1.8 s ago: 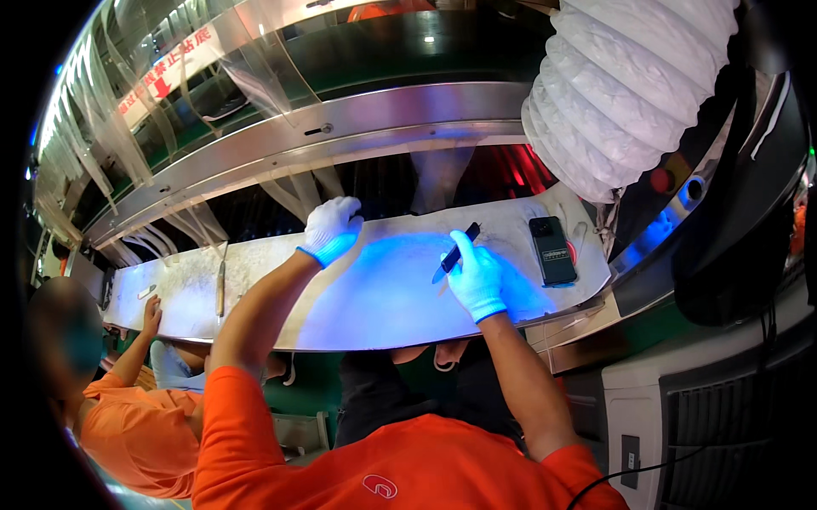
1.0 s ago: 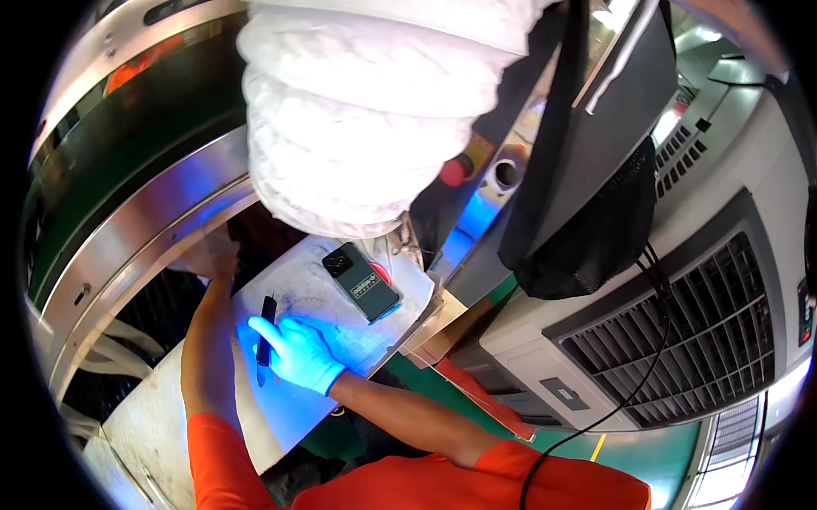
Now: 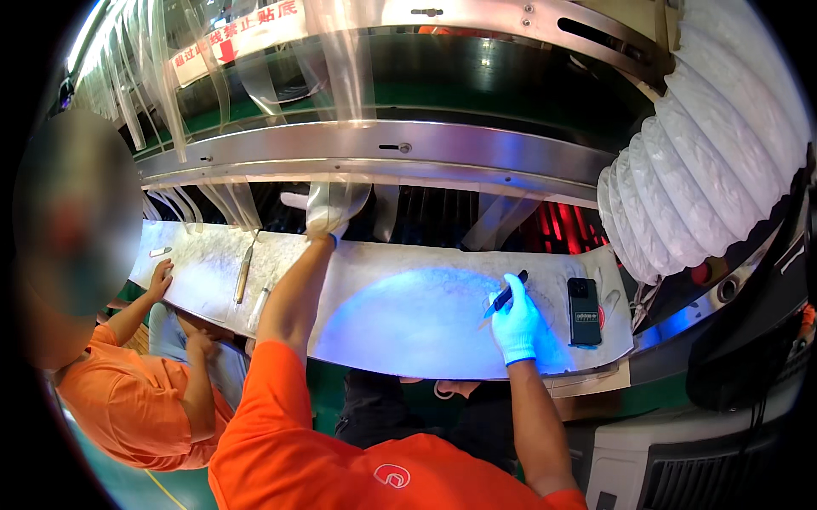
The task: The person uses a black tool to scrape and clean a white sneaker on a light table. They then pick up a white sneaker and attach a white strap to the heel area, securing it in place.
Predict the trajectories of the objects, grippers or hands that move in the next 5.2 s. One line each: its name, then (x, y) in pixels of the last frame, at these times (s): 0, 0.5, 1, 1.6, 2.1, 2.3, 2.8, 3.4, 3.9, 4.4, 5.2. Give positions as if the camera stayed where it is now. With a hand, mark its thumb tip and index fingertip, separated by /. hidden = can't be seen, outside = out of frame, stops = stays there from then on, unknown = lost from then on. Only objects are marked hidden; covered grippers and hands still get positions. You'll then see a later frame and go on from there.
black flat scraper tool: (506, 295) (500, 285) (509, 286) (532, 299) (533, 301) (546, 293) (529, 278) (537, 285) stops
white and grey sneaker on a green last: (306, 201) (140, 303) stops
left hand: (354, 195)/(334, 184) (432, 281)/(428, 271) (429, 277)/(426, 268) stops
right hand: (494, 300)/(508, 276) (499, 300)/(509, 272) (516, 294)/(524, 275) (521, 289)/(534, 276) (524, 287)/(529, 289) (539, 273)/(544, 274) (506, 279)/(504, 288) (511, 278)/(509, 281) stops

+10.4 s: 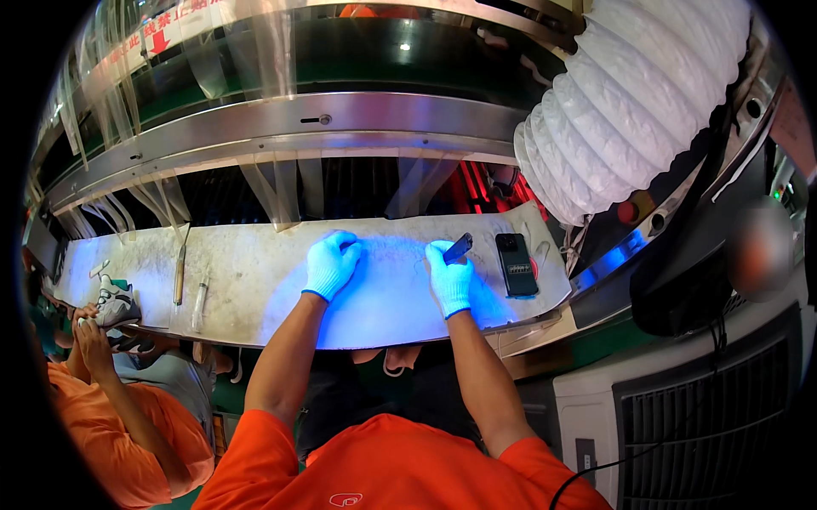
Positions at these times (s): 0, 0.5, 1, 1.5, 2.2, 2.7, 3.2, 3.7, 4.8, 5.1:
black flat scraper tool: (457, 249) (457, 248) (467, 249) (472, 245) (475, 245) (474, 242) (471, 246) (469, 249) (466, 253) (457, 234)
left hand: (358, 246)/(353, 241) (358, 245)/(353, 242) (362, 247)/(358, 243) (364, 244)/(362, 239) (305, 427)/(303, 429) (318, 457)/(319, 461) (321, 462)/(326, 457) (322, 464)/(322, 465) (309, 488)/(304, 490) (312, 390)/(310, 372)

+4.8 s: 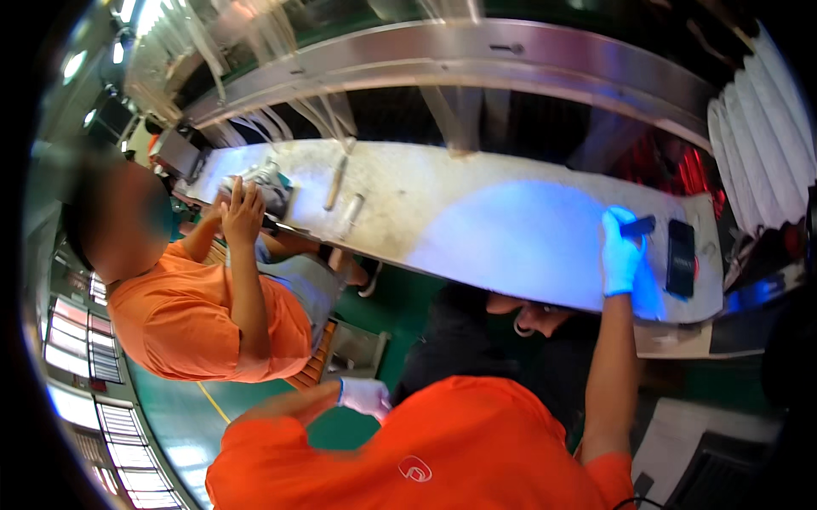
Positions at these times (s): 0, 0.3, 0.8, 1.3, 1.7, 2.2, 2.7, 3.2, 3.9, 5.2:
black flat scraper tool: (636, 227) (632, 204) (627, 208) (631, 201) (631, 193) (628, 195) (624, 208) (617, 215) (641, 229) (651, 244)
white shoe sole with pink tread: hidden hidden hidden hidden hidden hidden hidden hidden (706, 25) (645, 217)
left hand: (389, 415)/(382, 416) (441, 324)/(447, 305) (505, 197)/(498, 187) (503, 197)/(501, 197) (527, 205)/(525, 199) (539, 224)/(534, 217) (538, 230)/(532, 223) (536, 236)/(531, 230) (618, 193)/(623, 166) (574, 297)/(598, 280)
right hand: (607, 216)/(610, 212) (602, 210)/(608, 206) (604, 221)/(618, 214) (613, 217)/(621, 213) (616, 208)/(624, 204) (613, 207)/(620, 202) (608, 222)/(623, 207) (600, 227)/(619, 211) (635, 247)/(637, 234) (603, 268)/(625, 242)

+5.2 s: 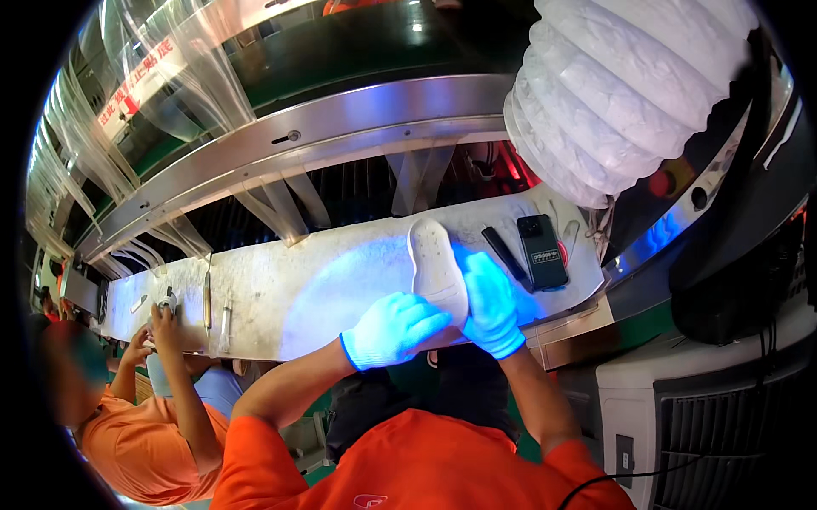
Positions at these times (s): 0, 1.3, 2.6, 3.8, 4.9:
white shoe sole with pink tread: (437, 268) (440, 254) (426, 263) (376, 445) (275, 441)
black and white sneaker upper on a green last: hidden (374, 177) (331, 326) (394, 319) (385, 353)
left hand: (432, 341)/(448, 319) (355, 162)/(358, 157) (413, 364)/(392, 310) (412, 356)/(393, 314) (395, 420)/(377, 412)
right hand: (460, 298)/(467, 271) (460, 302)/(455, 277) (476, 289)/(467, 267) (437, 387)/(443, 348) (403, 419)/(406, 403)

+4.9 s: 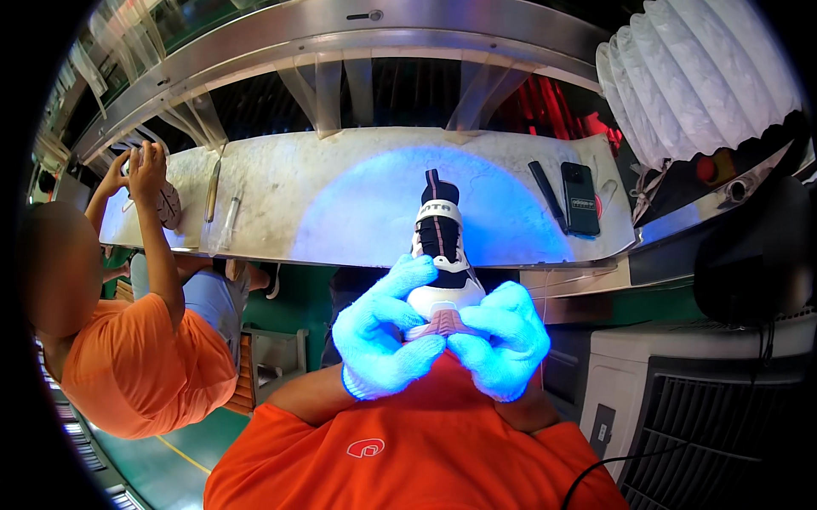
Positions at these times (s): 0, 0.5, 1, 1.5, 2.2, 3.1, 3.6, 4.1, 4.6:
white shoe sole with pink tread: (440, 325) (443, 320) (443, 318) (446, 315) (435, 319) (434, 298) (429, 299) (430, 295) (433, 290)
black and white sneaker upper on a green last: (440, 255) (440, 253) (439, 249) (440, 244) (440, 245) (447, 238) (447, 237) (448, 234) (454, 230)
left hand: (439, 336)/(420, 324) (441, 336)/(422, 326) (449, 331)/(420, 324) (453, 320)/(424, 326) (419, 318)/(414, 285) (421, 301)/(422, 249) (413, 300)/(411, 246) (421, 298)/(414, 242) (433, 319)/(421, 240)
right hand: (443, 337)/(459, 315) (443, 330)/(460, 313) (448, 324)/(460, 311) (457, 324)/(465, 311) (426, 330)/(466, 283) (427, 318)/(474, 269) (424, 310)/(470, 263) (421, 311)/(468, 271) (426, 308)/(481, 264)

